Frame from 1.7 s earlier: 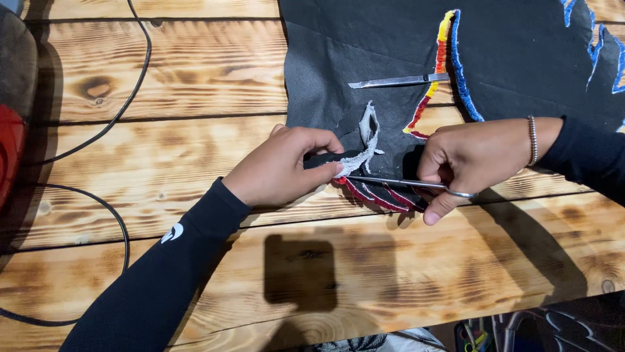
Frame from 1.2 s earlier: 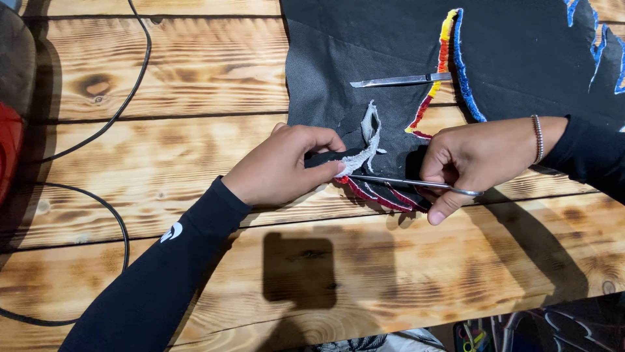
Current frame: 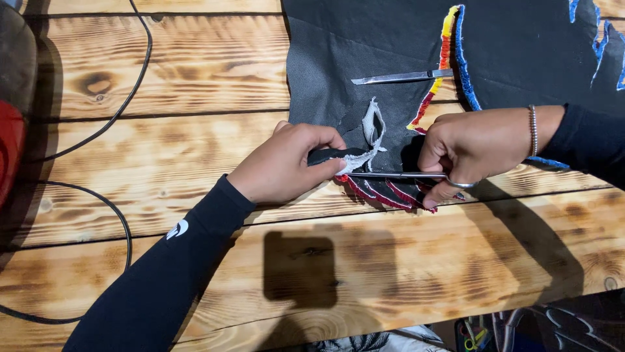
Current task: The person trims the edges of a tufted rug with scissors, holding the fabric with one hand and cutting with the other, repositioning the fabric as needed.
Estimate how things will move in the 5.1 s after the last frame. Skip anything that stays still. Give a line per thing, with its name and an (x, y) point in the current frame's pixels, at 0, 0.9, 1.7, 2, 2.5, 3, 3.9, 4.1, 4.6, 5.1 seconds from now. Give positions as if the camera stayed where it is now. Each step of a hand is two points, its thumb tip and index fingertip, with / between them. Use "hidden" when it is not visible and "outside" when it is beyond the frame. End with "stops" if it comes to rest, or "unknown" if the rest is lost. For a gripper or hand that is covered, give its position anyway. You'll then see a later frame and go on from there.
metal scissors: (410, 175) (413, 177) (411, 176) (414, 177) (414, 176) (417, 178) (415, 177) (419, 182) (424, 176) (417, 176)
left hand: (346, 164)/(339, 158) (346, 161)/(342, 158) (348, 163)/(343, 157) (349, 164)/(347, 154) (357, 166)/(357, 155) (356, 164)/(358, 150) (359, 165)/(361, 153) (358, 165)/(360, 151) (361, 160)/(362, 145) (361, 161)/(362, 146)
right hand: (430, 210)/(460, 182) (436, 215)/(469, 187) (435, 209)/(472, 180) (436, 218)/(470, 189) (436, 218)/(475, 183) (441, 221)/(472, 197) (436, 220)/(473, 195) (442, 222)/(480, 191) (446, 217)/(485, 196) (435, 219)/(482, 190)

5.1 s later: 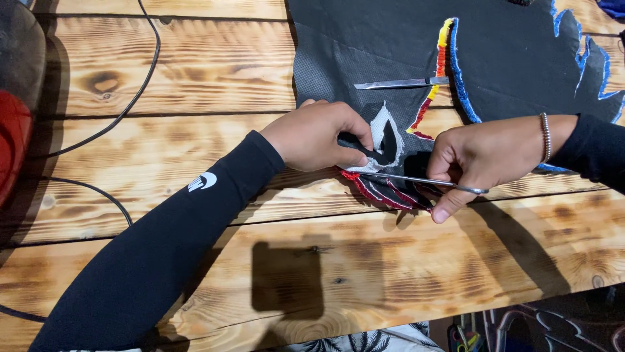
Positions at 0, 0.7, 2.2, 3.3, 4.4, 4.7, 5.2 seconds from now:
metal scissors: (418, 180) (421, 181) (421, 185) (414, 192) (407, 194) stops
left hand: (365, 165)/(365, 151) (365, 163)/(367, 149) (367, 162)/(369, 147) (368, 160)/(367, 146) (368, 158)/(367, 143) (366, 160)/(365, 145) (353, 161)/(346, 157)
right hand: (436, 221)/(479, 194) (436, 223)/(469, 204) (434, 229)/(467, 212) (419, 238)/(458, 224) (409, 240)/(455, 217) (414, 242)/(458, 222) (405, 244)/(452, 229)

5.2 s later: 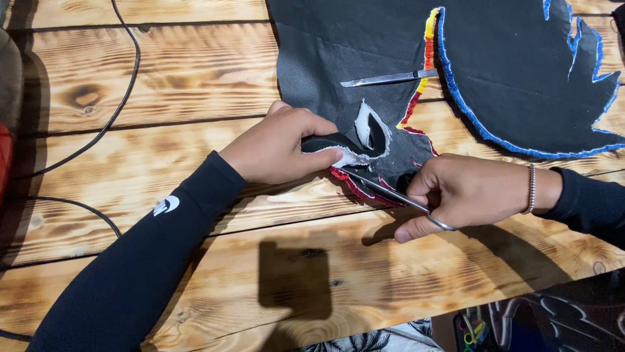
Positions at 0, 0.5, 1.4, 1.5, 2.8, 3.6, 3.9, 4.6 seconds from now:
left hand: (340, 159)/(334, 155) (339, 153)/(335, 155) (346, 156)/(341, 140) (347, 157)/(342, 139) (346, 152)/(338, 150) (344, 151)/(341, 154) stops
right hand: (397, 242)/(445, 225) (402, 240)/(444, 221) (398, 243)/(451, 229) (405, 244)/(448, 228) (391, 250)/(453, 236) (395, 244)/(438, 222) (390, 249)/(437, 227) (394, 244)/(443, 230)

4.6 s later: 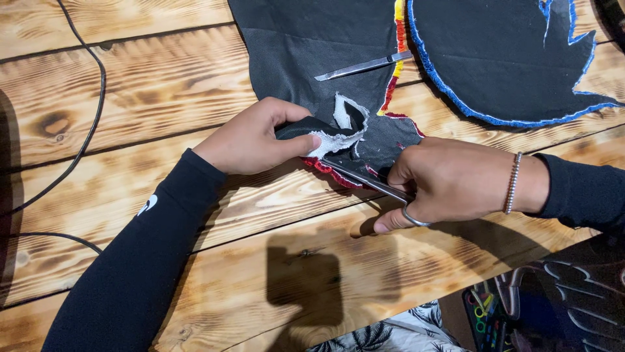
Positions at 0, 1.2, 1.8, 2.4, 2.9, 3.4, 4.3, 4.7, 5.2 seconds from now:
metal scissors: (375, 185) (370, 182) (369, 181) (379, 175) (361, 171) (343, 172) (346, 167) (347, 168) (342, 166)
black-backed tufted rug with red and yellow edging: (331, 90) (334, 92) (334, 92) (326, 97) stops
left hand: (320, 146)/(321, 148) (313, 151)/(316, 153) (308, 157)/(309, 152) (302, 170)/(293, 160) (293, 179)/(267, 181) (294, 174)/(270, 180) (293, 170)/(277, 179) (295, 170)/(280, 176) (291, 169)/(281, 173)
right hand: (381, 233)/(429, 215) (386, 227)/(419, 196) (385, 217)/(407, 191) (409, 206)/(425, 180) (409, 179)/(391, 164) (393, 177)/(377, 161) (385, 159)/(380, 154) (382, 176)/(376, 161) (377, 168)/(377, 156)

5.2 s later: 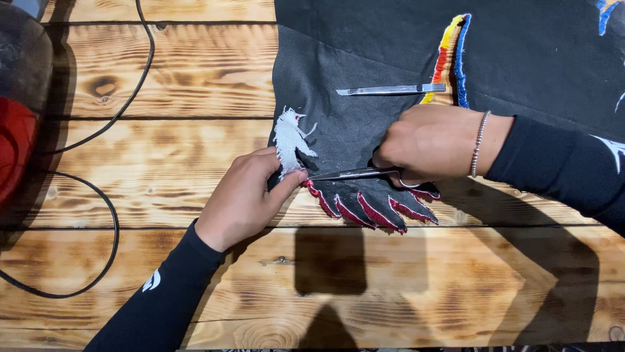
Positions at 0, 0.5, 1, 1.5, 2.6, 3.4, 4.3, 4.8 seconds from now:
metal scissors: (359, 173) (364, 177) (361, 175) (364, 177) (365, 175) (369, 174) (371, 169) (373, 167)
left hand: (304, 174)/(295, 174) (303, 177)/(301, 172) (302, 176)/(302, 166) (300, 176)/(295, 175) (302, 170)/(300, 170) (305, 170)/(303, 169) (303, 164)/(298, 162) (302, 164)/(301, 156)
right hand: (395, 182)/(397, 169) (395, 192)/(404, 177) (393, 186)/(395, 169) (396, 194)/(404, 181) (399, 187)/(408, 176) (401, 195)/(410, 183) (402, 188)/(411, 172) (401, 188)/(414, 177)

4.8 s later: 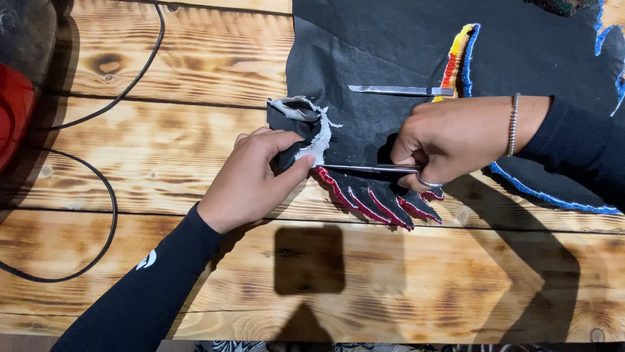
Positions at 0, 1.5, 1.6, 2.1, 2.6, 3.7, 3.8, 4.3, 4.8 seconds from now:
metal scissors: (379, 168) (378, 174) (378, 172) (381, 165) (382, 163) (394, 153) (396, 156) (398, 159) (395, 163)
left hand: (311, 160)/(309, 153) (312, 162)/(296, 159) (311, 161)/(293, 164) (315, 162)/(295, 166) (314, 160)/(301, 150) (333, 152)/(327, 142) (337, 154)/(333, 142) (343, 155)/(343, 134) (327, 167)/(340, 145)
right hand: (406, 190)/(419, 180) (412, 191)/(425, 178) (411, 191)/(425, 177) (408, 186)/(424, 178) (410, 184)/(420, 176) (430, 175)/(451, 165) (431, 181)/(457, 159) (436, 184)/(454, 167) (426, 185)/(458, 165)

